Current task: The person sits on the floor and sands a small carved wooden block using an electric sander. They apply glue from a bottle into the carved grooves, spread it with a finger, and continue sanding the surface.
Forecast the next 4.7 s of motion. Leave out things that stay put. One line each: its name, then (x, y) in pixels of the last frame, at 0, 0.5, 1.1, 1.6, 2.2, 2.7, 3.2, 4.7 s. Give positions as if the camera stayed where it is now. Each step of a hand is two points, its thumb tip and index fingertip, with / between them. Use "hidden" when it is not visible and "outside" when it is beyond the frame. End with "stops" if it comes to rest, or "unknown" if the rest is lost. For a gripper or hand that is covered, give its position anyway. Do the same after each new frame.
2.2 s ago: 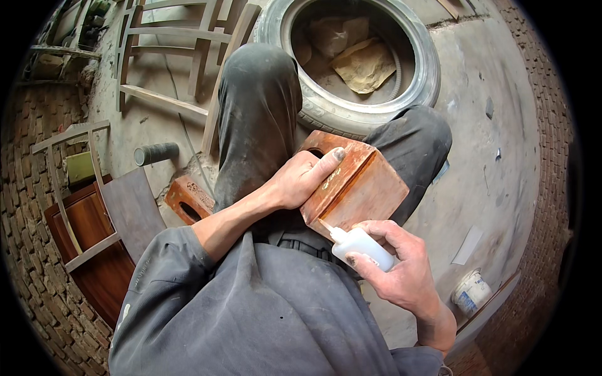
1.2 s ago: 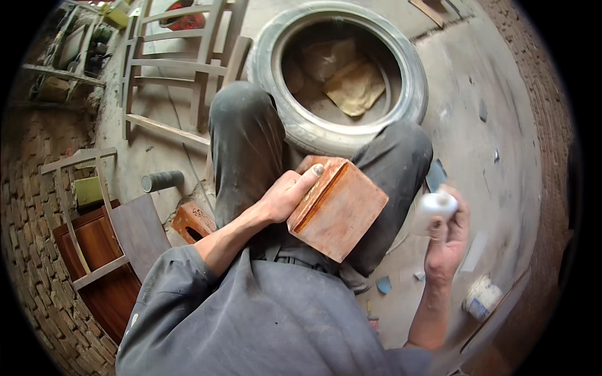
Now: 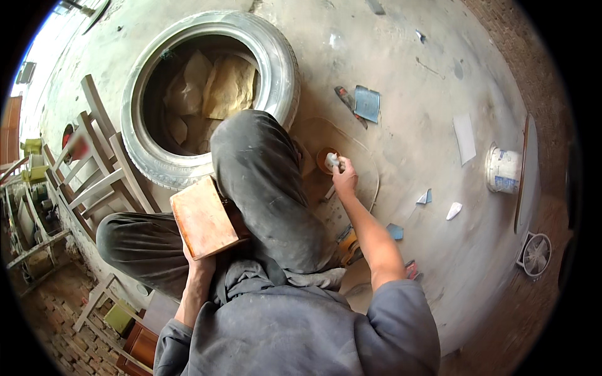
carved wooden tissue box: (207, 216) (192, 223) (228, 207) (236, 194) (245, 187) (250, 195) (249, 196) (242, 203)
small wooden-handled scraper: hidden hidden hidden hidden (219, 226) (232, 230) (227, 236) (226, 238)
left hand: (196, 231)/(194, 219) (190, 230)/(190, 220) (191, 212)/(211, 201) (199, 200)/(228, 197) (211, 194)/(239, 196) (215, 195)/(243, 196) (214, 197)/(243, 196) (213, 201)/(233, 194)
right hand: (334, 164)/(340, 157) (335, 212)/(337, 212) (335, 241)/(339, 238) (340, 206)/(341, 184) (238, 237)/(213, 223) (253, 241)/(232, 230) (249, 249)/(221, 236) (242, 250)/(221, 234)

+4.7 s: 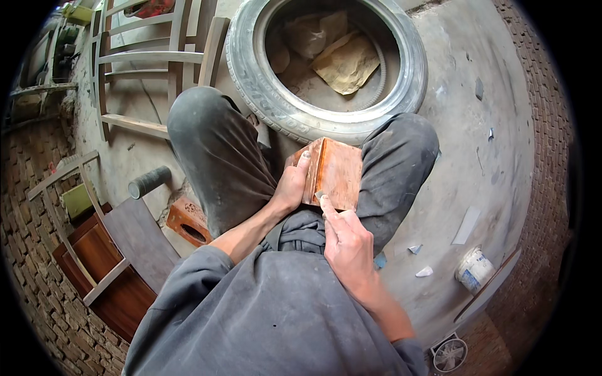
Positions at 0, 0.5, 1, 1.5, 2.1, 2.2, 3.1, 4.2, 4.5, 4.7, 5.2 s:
carved wooden tissue box: (331, 173) (331, 171) (332, 169) (329, 171) (328, 170) (329, 170) (328, 168) (327, 172) (328, 171) (321, 170) (310, 169)
small wooden-handled scraper: (324, 200) (323, 187) (323, 185) (323, 193) (323, 193) (325, 181) (327, 170) (356, 185) (455, 147) (425, 113) (408, 134)
left hand: (309, 154)/(324, 159) (309, 152)/(324, 153) (308, 151)/(323, 152) (306, 156)/(321, 162) (308, 153)/(323, 153) (309, 153)/(324, 154) (307, 153)/(323, 157) (305, 154)/(318, 155) (300, 152)/(313, 154) (293, 149)/(310, 163) (282, 148)/(302, 155)
right hand: (329, 218)/(324, 195) (331, 209)/(325, 186) (330, 207)/(324, 186) (330, 212)/(323, 192) (329, 214)/(325, 196) (329, 200)/(324, 182) (333, 189)/(329, 169) (361, 205)/(359, 179) (451, 157)/(460, 142) (424, 124)/(424, 109) (412, 142)/(411, 129)

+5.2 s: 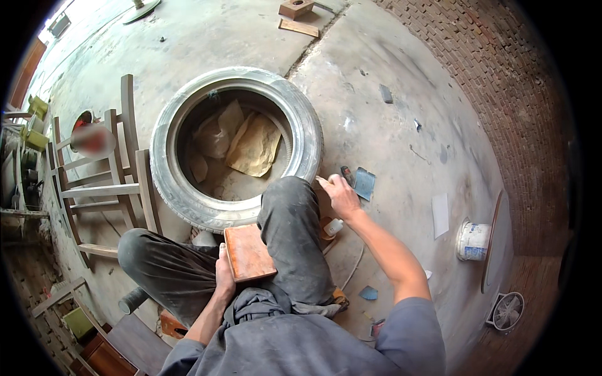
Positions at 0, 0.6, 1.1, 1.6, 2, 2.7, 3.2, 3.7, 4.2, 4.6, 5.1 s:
carved wooden tissue box: (248, 253) (258, 248) (258, 245) (258, 252) (265, 251) (267, 251) (264, 253) (259, 250) (243, 251) (245, 251) (255, 253)
small wooden-handled scraper: (323, 182) hidden hidden (321, 244) (266, 285) (259, 286) (253, 283) (247, 264) (379, 230) (338, 274) hidden
yellow electric palm sander: (339, 300) (339, 300) (339, 300) (339, 300) (339, 300) (339, 300) (339, 300) (339, 300) (339, 300) (356, 292) (381, 279)
left hand: (218, 245)/(239, 244) (228, 241)/(250, 247) (228, 239)/(250, 246) (224, 242)/(250, 243) (234, 245)/(255, 244) (239, 245)/(256, 244) (236, 244)/(252, 239) (232, 242)/(248, 236) (216, 248)/(228, 239) (215, 244)/(231, 239) (222, 236)/(244, 245)
right hand: (330, 187)/(323, 177) (335, 193)/(338, 190) (325, 223)/(328, 214) (322, 261)/(320, 240) (273, 291)/(263, 281) (276, 294)/(258, 288) (271, 294)/(252, 285) (263, 275)/(245, 262) (373, 240)/(376, 231) (331, 277)/(336, 272) (339, 292)/(348, 290)

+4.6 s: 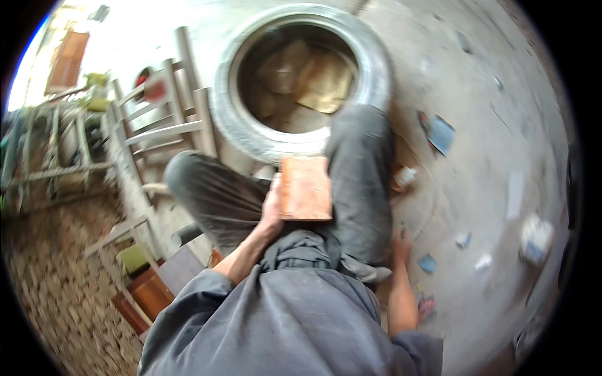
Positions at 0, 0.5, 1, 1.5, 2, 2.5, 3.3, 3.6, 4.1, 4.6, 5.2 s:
carved wooden tissue box: (305, 189) (313, 190) (326, 196) (324, 200) (326, 201) (325, 199) (324, 210) (324, 213) (317, 212) (325, 211) (320, 209)
yellow electric palm sander: (414, 254) (442, 244) (481, 226) (353, 225) (360, 224) (361, 225) (351, 196) (327, 184) (322, 206) (319, 188) (316, 205)
left hand: (273, 178)/(292, 175) (278, 169)/(304, 181) (296, 169)/(319, 187) (298, 174)/(320, 192) (300, 175)/(321, 191) (298, 173)/(320, 190) (303, 182)/(323, 195) (307, 186)/(325, 198) (304, 187)/(323, 188) (306, 185)/(324, 199) (306, 185)/(324, 191)
right hand: (395, 234)/(401, 230) (400, 254)/(410, 253) (491, 242)/(523, 218) (359, 247)/(354, 217) (363, 253)/(355, 229) (367, 252)/(359, 231) (363, 207)/(360, 173) (341, 194)/(330, 161) (333, 217)/(316, 186) (337, 192)/(320, 156) (327, 217)/(305, 186)

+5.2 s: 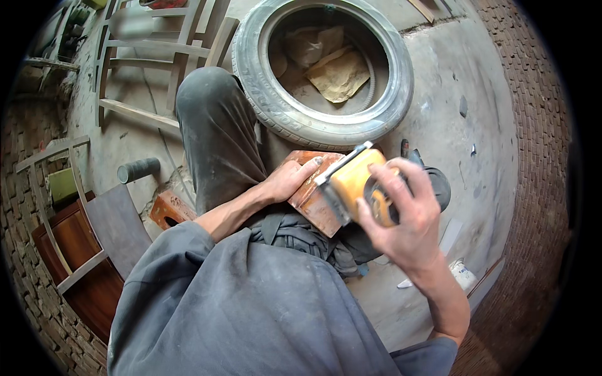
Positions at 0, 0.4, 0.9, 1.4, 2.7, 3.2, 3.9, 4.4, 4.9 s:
carved wooden tissue box: (315, 189) (314, 186) (318, 176) (315, 183) (310, 177) (311, 190) (309, 182) (321, 195) (313, 198)
yellow electric palm sander: (358, 187) (354, 193) (337, 206) (348, 199) (339, 203) (354, 195) (339, 213) (400, 170) (388, 200)
left hand: (315, 161)/(321, 173) (319, 162)/(329, 167) (317, 161)/(323, 176) (321, 156)/(330, 172) (314, 161)/(320, 181) (326, 170)/(313, 196) (327, 171)/(316, 198) (321, 174)/(308, 199) (310, 171)/(308, 197)
right hand: (369, 202)/(376, 168) (365, 209)/(369, 174) (347, 227)/(345, 198) (356, 221)/(356, 193) (351, 223)/(353, 196) (366, 206)/(358, 165) (351, 243)/(342, 211) (418, 178)/(430, 137) (405, 205)/(410, 162)

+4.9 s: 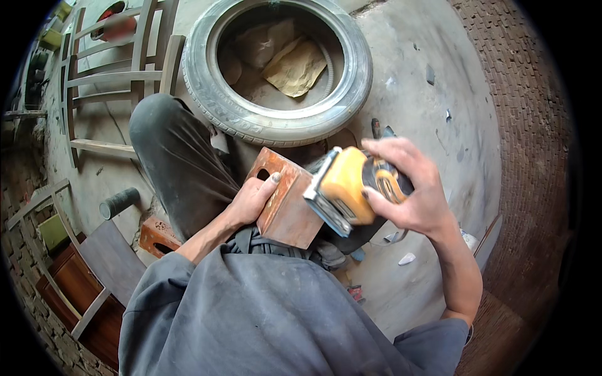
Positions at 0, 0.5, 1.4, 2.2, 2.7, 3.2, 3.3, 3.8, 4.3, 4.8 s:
carved wooden tissue box: (285, 197) (289, 198) (280, 185) (278, 135) (266, 128) (264, 132) (262, 132) (267, 126) (280, 126) (288, 133)
yellow electric palm sander: (354, 188) (377, 213) (361, 225) (407, 145) (388, 151) (382, 152) (398, 150) (462, 187) (419, 224) hidden
left hand: (276, 172)/(280, 198) (272, 187)/(274, 204) (274, 207)/(268, 209) (266, 157)/(275, 156) (253, 147)/(266, 141) (254, 154)/(255, 141) (247, 145)/(247, 132) (244, 133)/(259, 131) (274, 130)/(272, 134) (292, 134)/(287, 142)
right hand: (374, 189)/(369, 145) (392, 226)/(392, 179) (380, 240)/(370, 190) (426, 151)/(442, 133) (411, 158)/(424, 138) (404, 156)/(420, 139) (421, 156)/(437, 142) (477, 191)/(488, 195) (431, 218)/(434, 221) (356, 228)/(354, 231)

